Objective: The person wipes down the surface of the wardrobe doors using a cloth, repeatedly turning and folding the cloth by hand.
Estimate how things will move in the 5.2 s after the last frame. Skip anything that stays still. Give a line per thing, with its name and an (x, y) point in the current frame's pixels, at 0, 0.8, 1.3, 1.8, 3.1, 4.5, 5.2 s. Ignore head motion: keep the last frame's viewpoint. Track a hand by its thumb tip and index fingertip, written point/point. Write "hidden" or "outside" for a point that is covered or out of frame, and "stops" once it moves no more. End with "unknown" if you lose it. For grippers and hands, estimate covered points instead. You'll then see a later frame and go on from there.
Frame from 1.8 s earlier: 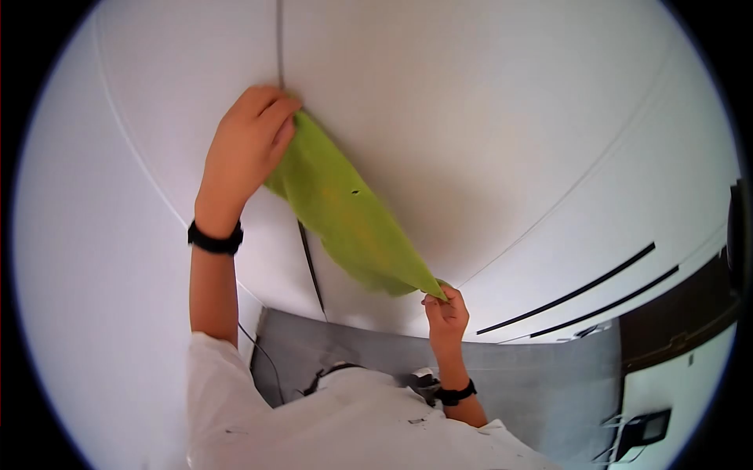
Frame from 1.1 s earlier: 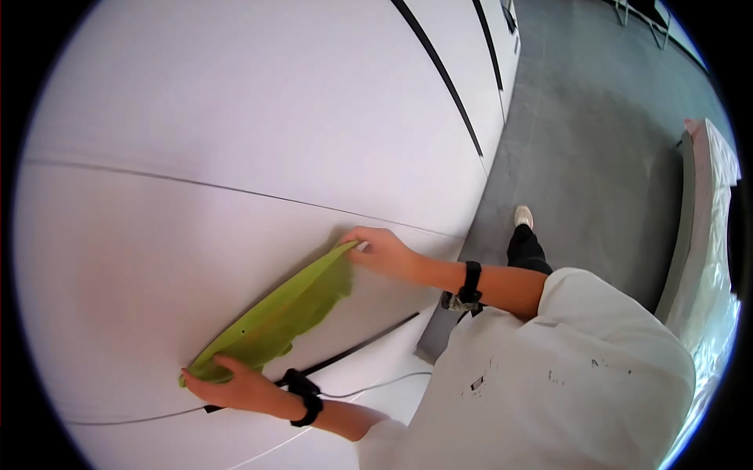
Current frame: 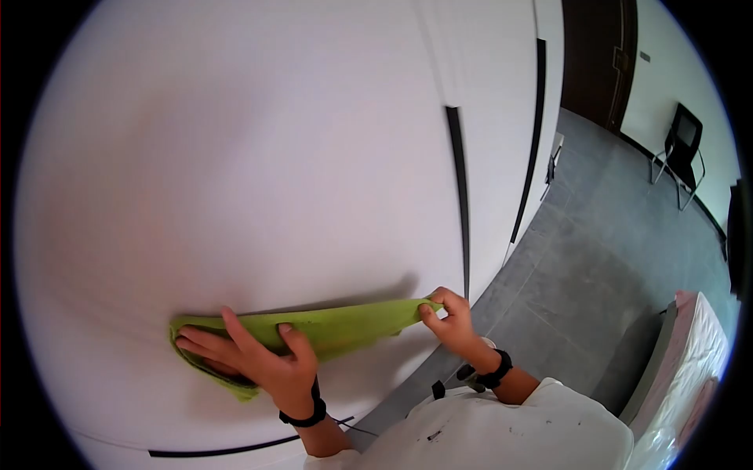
green cloth: (304, 333) (456, 169) (461, 153) (412, 192) (535, 93) (554, 97) (541, 109)
left hand: (273, 326)/(218, 304) (445, 138)/(438, 102) (445, 127)/(448, 104) (378, 243)/(367, 240) (549, 173)/(542, 178) (566, 149)/(559, 150) (541, 175)/(534, 176)
right hand: (422, 305)/(429, 305) (534, 195)/(543, 199) (533, 156)/(534, 162) (447, 120)/(451, 108) (528, 46)/(529, 39) (533, 35)/(531, 30) (523, 50)/(522, 45)

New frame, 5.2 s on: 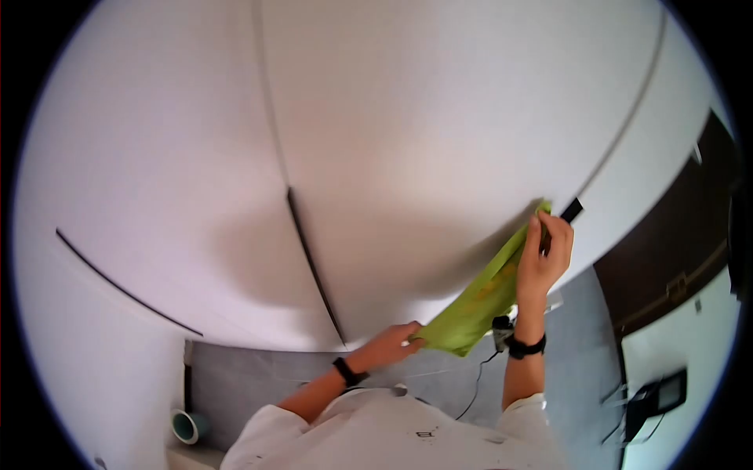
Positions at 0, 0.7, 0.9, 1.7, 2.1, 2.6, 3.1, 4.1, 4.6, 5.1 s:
green cloth: (485, 296) (283, 308) (223, 305) (87, 271) (85, 253) (89, 253) (92, 271) (92, 286) (97, 282) (107, 295)
left hand: (423, 343)/(421, 336) (257, 336)/(261, 330) (207, 335)/(207, 327) (70, 245)/(63, 240) (60, 230)/(55, 223) (60, 229)/(59, 222) (61, 228)/(65, 229) (61, 226)/(66, 231) (60, 226)/(67, 229) (64, 239)/(71, 238)
right hand: (536, 218)/(540, 210) (297, 213)/(308, 201) (232, 255)/(238, 248) (118, 289)/(113, 283) (120, 253)/(117, 247) (126, 264)/(128, 260) (124, 287)/(126, 281) (135, 333)/(141, 334) (148, 329)/(156, 329) (154, 314)/(161, 311)

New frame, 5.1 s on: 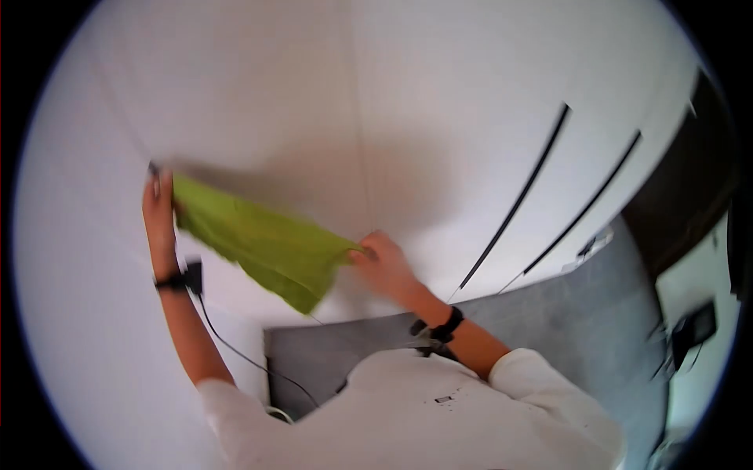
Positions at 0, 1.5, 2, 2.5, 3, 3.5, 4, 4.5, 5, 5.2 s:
green cloth: (261, 241) (286, 328) (283, 308) (152, 306) (153, 299) (162, 302) (250, 318) (358, 320) (372, 294) (373, 291)
left hand: (166, 173)/(172, 178) (279, 349)/(279, 341) (231, 323)/(232, 315) (112, 292)/(111, 292) (106, 268)/(112, 272) (106, 266)/(109, 262) (189, 302)/(193, 301) (286, 321)/(289, 319) (301, 313)/(296, 312) (297, 311)/(296, 305)
right hand: (352, 249)/(361, 244) (304, 262)/(322, 260) (361, 255)/(372, 257) (218, 318)/(219, 309) (220, 321)/(223, 316) (240, 330)/(246, 327) (320, 313)/(321, 312) (436, 301)/(438, 294) (454, 252)/(458, 251) (463, 243)/(467, 239)

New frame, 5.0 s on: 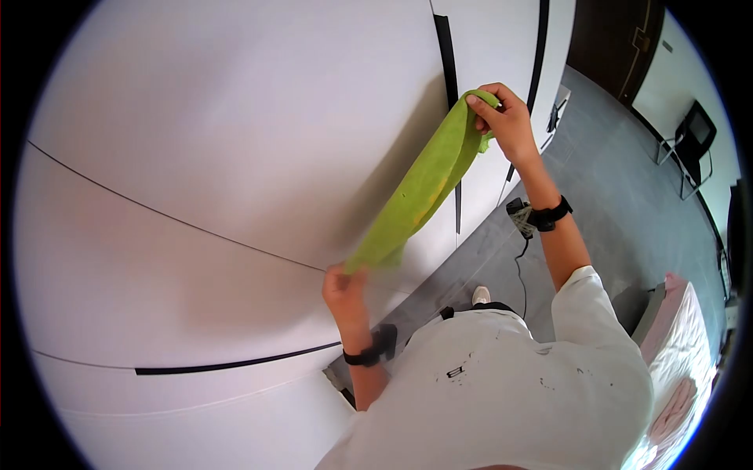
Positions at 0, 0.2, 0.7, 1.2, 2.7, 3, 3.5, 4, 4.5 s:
green cloth: (421, 188) (421, 179) (433, 120) (425, 129) (442, 134) (355, 221) (189, 352) (201, 344) (218, 340)
left hand: (360, 265)/(354, 268) (355, 262)/(350, 259) (376, 228)/(375, 218) (360, 214)/(358, 205) (411, 224)/(386, 203) (292, 282)/(280, 274) (141, 378)/(142, 377) (140, 364)/(136, 369) (144, 361)/(137, 366)
right hand: (470, 97)/(472, 98) (473, 79)/(473, 79) (443, 15)/(453, 15) (433, 17)/(451, 28) (475, 19)/(481, 20) (398, 115)/(405, 112) (265, 289)/(254, 288) (296, 284)/(296, 273) (322, 284)/(327, 274)

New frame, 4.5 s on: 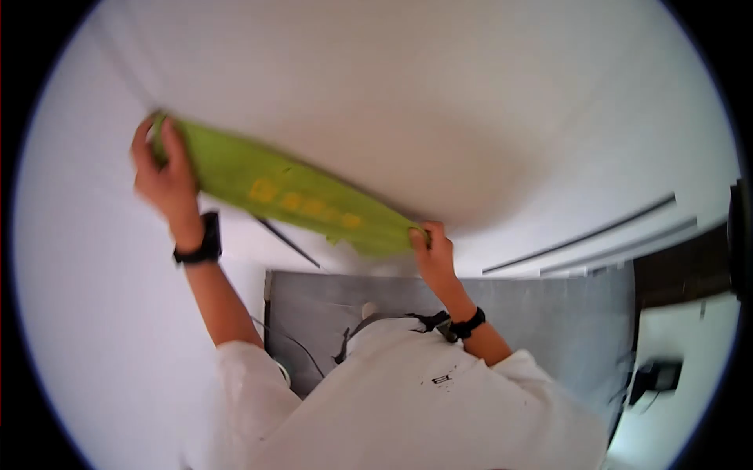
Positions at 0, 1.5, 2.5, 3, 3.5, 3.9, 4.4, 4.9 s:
green cloth: (285, 190) (628, 228) (630, 223) (625, 222) (620, 229) (618, 229) (622, 231) (610, 225)
left hand: (166, 127)/(149, 125) (562, 259)/(561, 254) (652, 196)/(648, 184) (653, 188)/(648, 180) (648, 181)/(644, 170) (640, 181)/(631, 180) (657, 185)/(642, 193) (651, 184)/(639, 189)
right hand: (412, 233)/(422, 229) (668, 193)/(669, 194) (643, 244)/(638, 243) (621, 242)/(615, 243) (606, 254)/(601, 255) (610, 254)/(605, 254) (608, 255)/(602, 256) (602, 256)/(598, 257)

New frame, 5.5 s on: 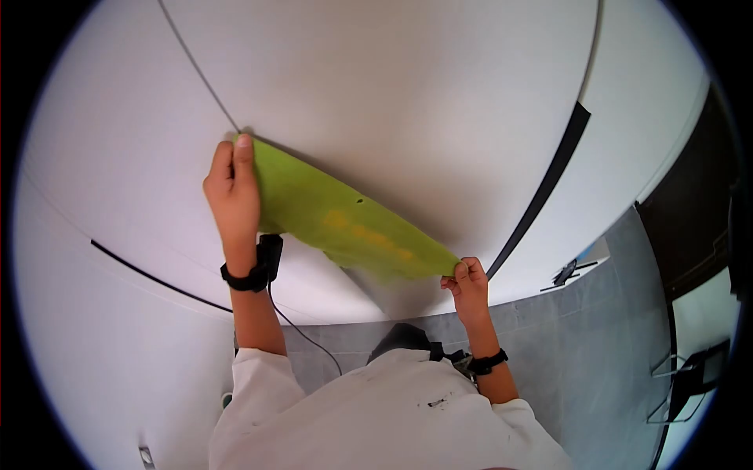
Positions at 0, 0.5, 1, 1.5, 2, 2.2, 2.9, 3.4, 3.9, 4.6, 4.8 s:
green cloth: (341, 220) (339, 221) (344, 228) (338, 232) (344, 230) (341, 231) (343, 230) (339, 233) (335, 231) stops
left hand: (244, 138)/(241, 169) (239, 137)/(237, 168) (232, 142)/(234, 170) (232, 143)/(233, 152) (234, 148)/(241, 158) (236, 149)/(243, 160) (229, 159)/(236, 160) (236, 166)/(236, 160) (237, 157)/(234, 152) (241, 163)/(233, 151) (246, 164)/(240, 151)
right hand: (464, 263)/(460, 266) (467, 265)/(462, 267) (478, 276)/(475, 277) (455, 290)/(456, 290) (464, 287)/(465, 287) (466, 279)/(468, 281) (482, 282)/(484, 283) (473, 281)/(476, 283) (467, 288)/(470, 289) stops

